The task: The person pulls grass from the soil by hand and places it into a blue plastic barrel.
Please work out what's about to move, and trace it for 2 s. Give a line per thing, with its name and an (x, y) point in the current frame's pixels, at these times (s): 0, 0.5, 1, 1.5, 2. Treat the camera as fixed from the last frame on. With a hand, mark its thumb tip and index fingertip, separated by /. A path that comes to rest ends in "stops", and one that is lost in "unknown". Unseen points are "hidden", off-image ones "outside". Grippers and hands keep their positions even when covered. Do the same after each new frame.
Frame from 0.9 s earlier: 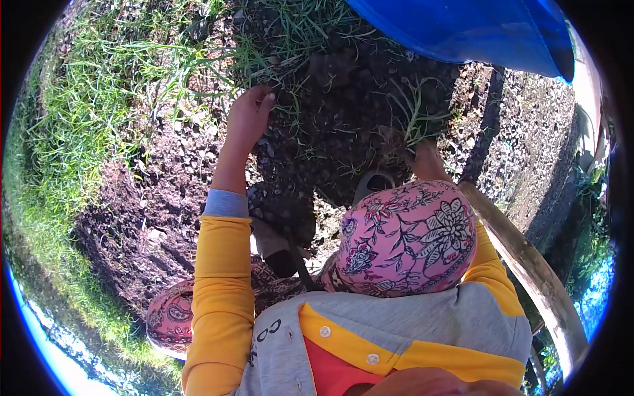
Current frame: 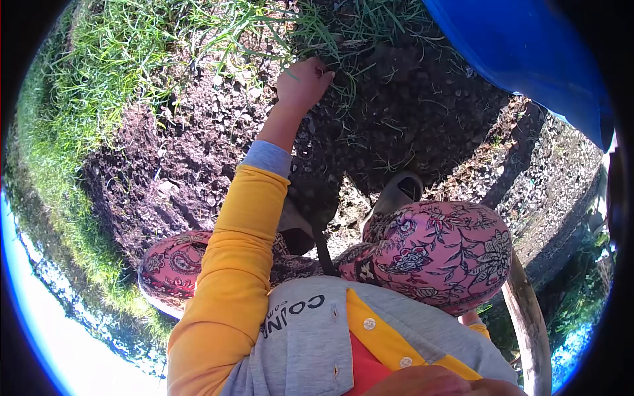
left hand: (331, 75)/(320, 71) (336, 86)/(320, 80) (327, 88)/(318, 87) (331, 121)/(328, 121) (313, 91)/(312, 89)
right hand: (453, 246)/(456, 241) (356, 78)/(351, 68) (348, 75)/(348, 67) (393, 79)/(394, 73) (344, 70)/(339, 61)

